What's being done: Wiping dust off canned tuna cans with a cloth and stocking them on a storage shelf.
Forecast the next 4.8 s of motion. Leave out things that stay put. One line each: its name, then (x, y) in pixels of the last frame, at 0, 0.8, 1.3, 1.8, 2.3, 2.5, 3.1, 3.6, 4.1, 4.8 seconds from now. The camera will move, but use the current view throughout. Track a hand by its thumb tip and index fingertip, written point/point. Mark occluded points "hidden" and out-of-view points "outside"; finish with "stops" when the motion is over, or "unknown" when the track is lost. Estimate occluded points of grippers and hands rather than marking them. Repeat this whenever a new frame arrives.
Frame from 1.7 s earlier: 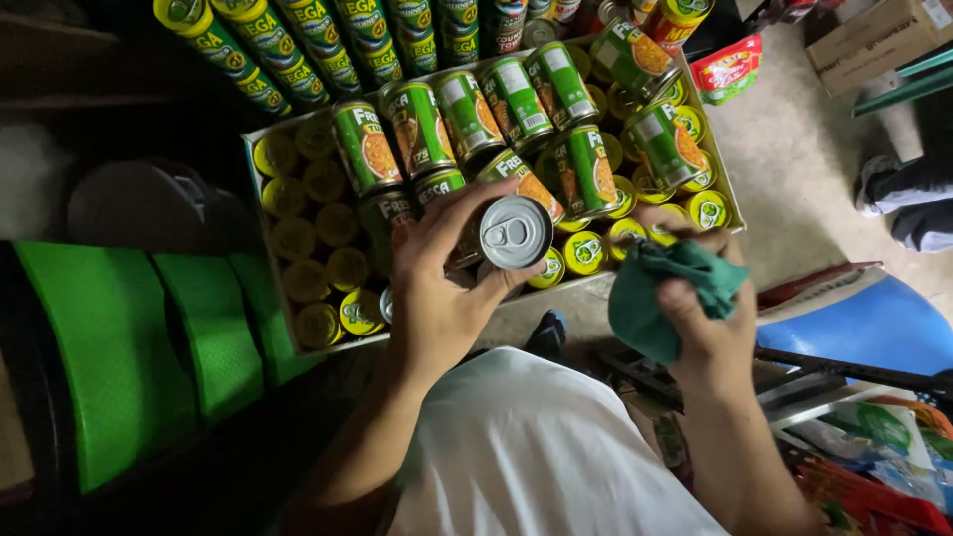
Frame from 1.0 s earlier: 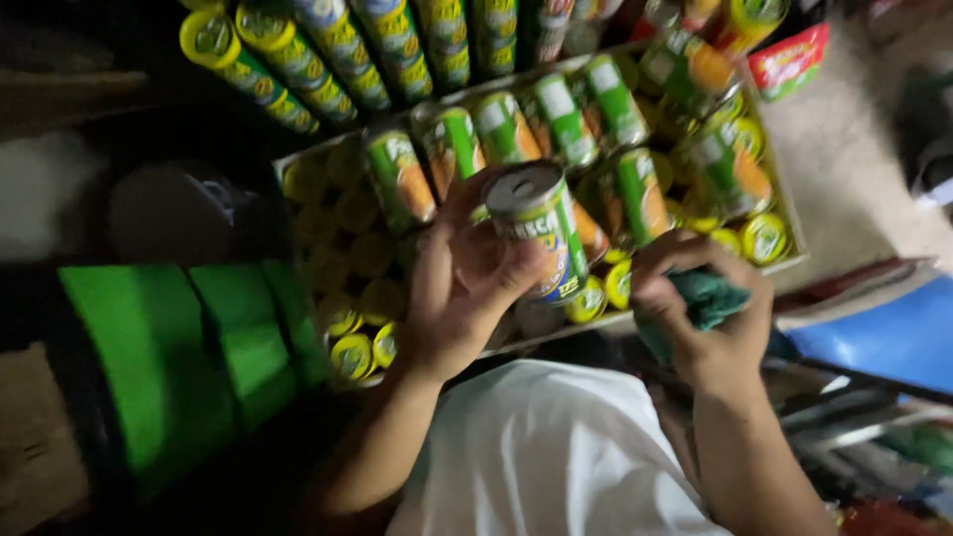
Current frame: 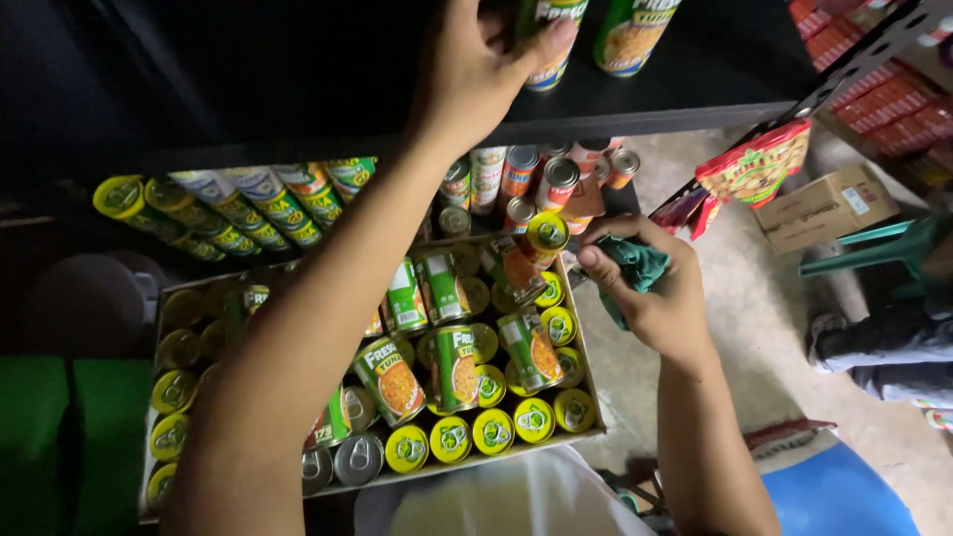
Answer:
green cloth: (631, 268) (503, 356) (491, 392) (416, 332) (401, 326) (441, 372) (454, 382) (329, 376) (298, 381) (324, 450)
green Fresca tuna can: (404, 295) (404, 295) (404, 295) (404, 295) (378, 295) (417, 337) (411, 376) (384, 367) (351, 344) (363, 354)
left hand: (562, 37)/outside (409, 468)/(419, 422) (360, 490)/(377, 448) (367, 491)/(384, 446) (364, 488)/(381, 426) (331, 458)/(316, 408) (359, 388)/(390, 394) (339, 351)/(382, 316) (295, 346)/(335, 320) (307, 350)/(342, 351)
right hand: (583, 254)/(593, 243) (473, 359)/(483, 326) (454, 392)/(469, 365) (406, 338)/(395, 273) (406, 351)/(371, 278) (413, 409)/(423, 315) (418, 379)/(468, 328) (321, 365)/(301, 316) (268, 417)/(262, 374) (335, 450)/(337, 432)

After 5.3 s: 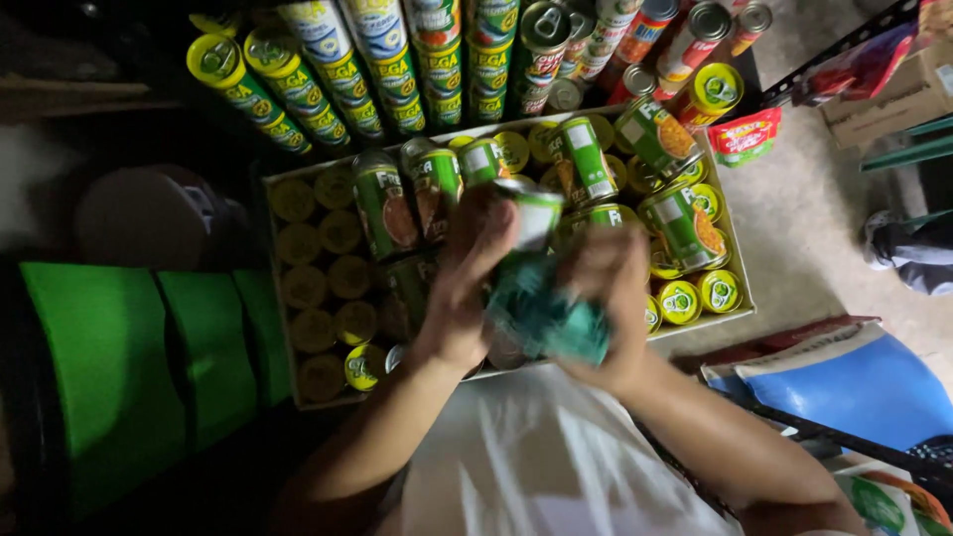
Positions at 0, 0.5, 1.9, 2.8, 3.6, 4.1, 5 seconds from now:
green cloth: (545, 313) (549, 243) (553, 185) (560, 236) (558, 281) (575, 298) (575, 289)
green Fresca tuna can: (521, 226) (496, 206) (455, 194) (480, 242) (498, 243) (504, 235) (493, 200)
left hand: (500, 213)/(518, 186) (471, 187)/(503, 169) (407, 151)/(462, 131) (478, 213)/(485, 166) (438, 189)/(524, 180) (459, 189)/(535, 184) (478, 215)/(494, 166)
right hand: (540, 322)/(580, 267) (511, 275)/(558, 213) (525, 182)/(550, 149) (525, 270)/(573, 188) (506, 333)/(564, 232) (535, 322)/(578, 245) (553, 298)/(585, 266)

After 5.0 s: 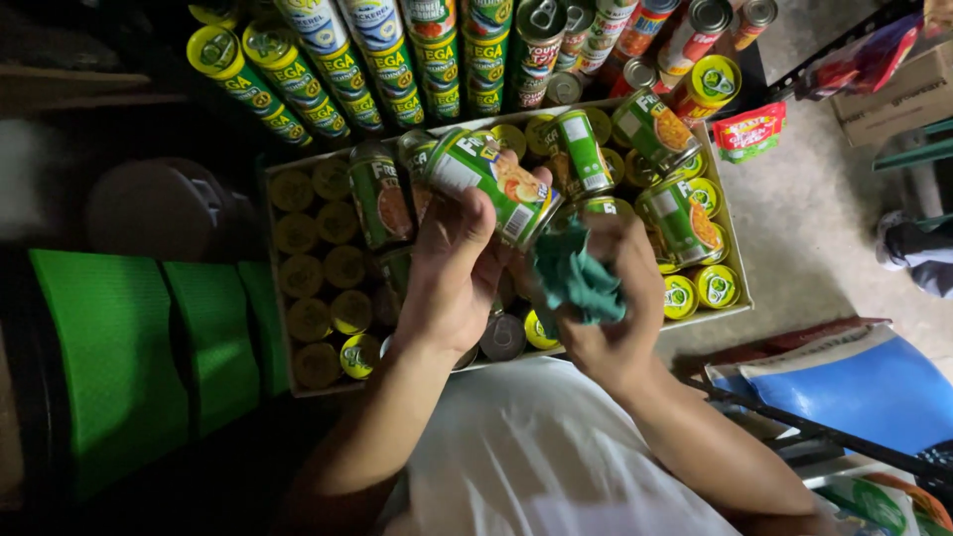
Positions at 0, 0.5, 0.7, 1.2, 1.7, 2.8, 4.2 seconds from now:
green cloth: (575, 277) (559, 277) (619, 254) (546, 268) (578, 225) (599, 256) outside
green Fresca tuna can: (493, 186) (474, 187) (457, 182) (482, 212) (495, 219) (475, 218) outside
left hand: (476, 200)/(494, 153) (468, 206)/(468, 152) (500, 224)/(452, 146) (494, 240)/(514, 151) (490, 244)/(525, 166) (490, 251)/(451, 175) outside
right hand: (553, 286)/(585, 254) (509, 296)/(545, 263) (571, 258)/(609, 217) (542, 286)/(537, 225) (578, 250)/(584, 184) (556, 261)/(546, 215) outside

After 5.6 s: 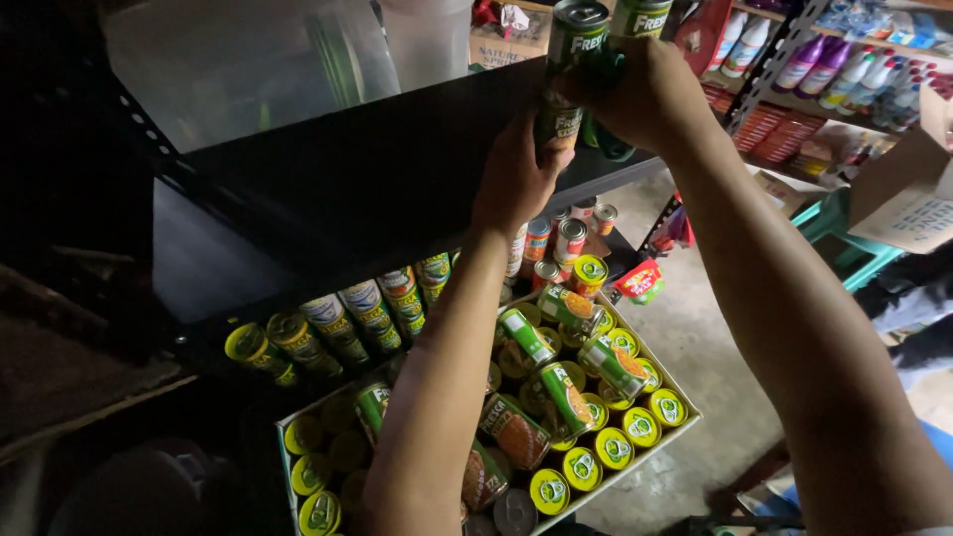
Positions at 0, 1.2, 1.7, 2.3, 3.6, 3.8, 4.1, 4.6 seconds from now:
green cloth: (600, 71) (653, 105) (640, 54) (629, 17) (621, 19) (600, 32) (587, 52) (626, 165)
green Fresca tuna can: (558, 119) (555, 129) (547, 136) (545, 140) (538, 128) (528, 119) (507, 93) (535, 98)
green Fresca tuna can: (575, 42) (558, 92) (545, 77) (537, 68) (527, 51) (522, 51) (502, 60) hidden
stack of two green Fresca tuna cans: (633, 60) (633, 97) (648, 58) outside outside (609, 13) (588, 53) hidden
left hand: (572, 149)/(543, 103) (561, 158)/(521, 119) (554, 157)/(526, 129) (554, 158)/(520, 143) (551, 145)/(514, 117) (532, 136)/(493, 105) (512, 109)/(478, 78) (526, 142)/(485, 103)
right hand: (568, 89)/(591, 74) (608, 127)/(634, 88) (618, 73)/(640, 43) (611, 18)/(650, 3) (597, 35)/(627, 8) (579, 51)/(587, 24) (555, 76)/(566, 35) (583, 94)/(590, 59)

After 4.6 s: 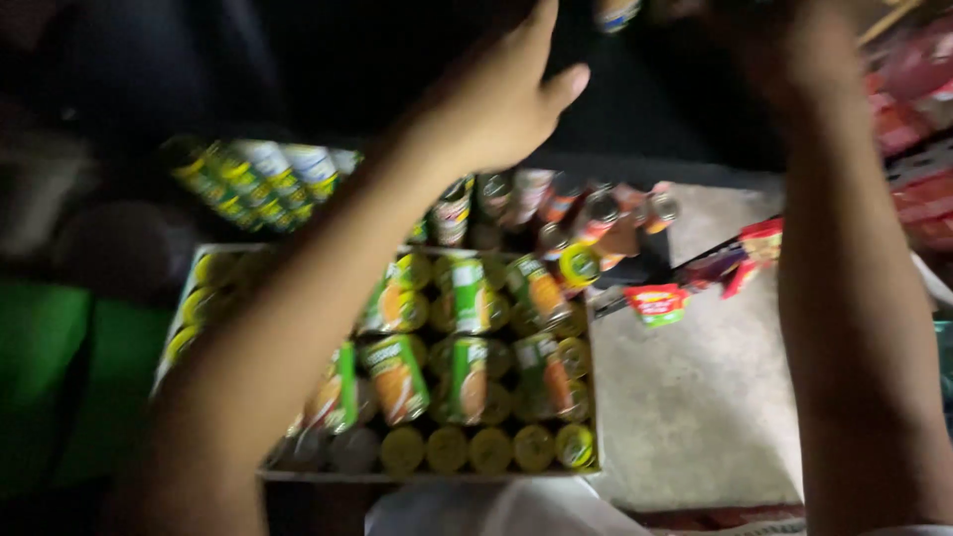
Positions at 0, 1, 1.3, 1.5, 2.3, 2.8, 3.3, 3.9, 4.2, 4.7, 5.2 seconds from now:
green cloth: (691, 169) (599, 506) (498, 520) outside outside outside outside outside outside outside outside
green Fresca tuna can: (263, 388) (246, 390) (225, 425) (245, 485) outside outside outside outside outside outside outside
left hand: (574, 72)/outside (253, 446)/(227, 323) (229, 480)/(189, 354) outside/(228, 413) outside outside outside outside outside (454, 502)/outside outside
right hand: (705, 42)/outside (604, 498)/(636, 474) (483, 523)/(534, 471) outside/(502, 504) outside outside outside outside outside outside outside

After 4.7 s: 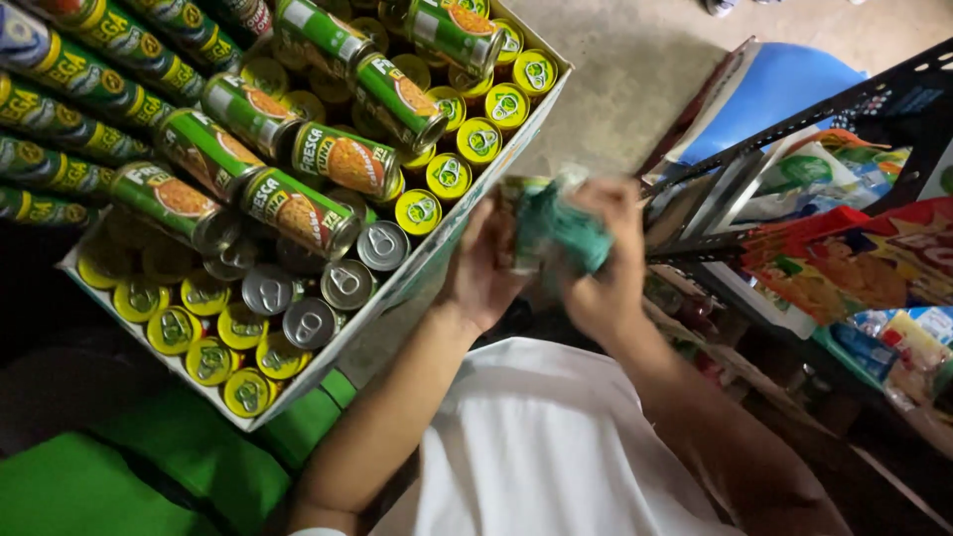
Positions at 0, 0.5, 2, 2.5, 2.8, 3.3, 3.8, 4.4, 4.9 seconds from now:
green cloth: (563, 231) (600, 234) (623, 199) (632, 198) (644, 194) (597, 153) outside outside (579, 54)
green Fresca tuna can: (524, 220) (544, 184) (569, 188) (558, 193) (569, 184) (533, 148) outside outside hidden
left hand: (487, 192)/(528, 193) (523, 180)/(559, 175) (569, 214)/(584, 150) (574, 214)/(564, 151) (595, 212)/(538, 147) (536, 182)/(492, 131) outside outside (451, 140)/(401, 71)
right hand: (554, 234)/(576, 196) (585, 250)/(595, 204) (603, 209)/(621, 170) (603, 217)/(613, 176) (660, 159)/(611, 152) (600, 124)/(567, 131) outside outside (558, 57)/(562, 13)

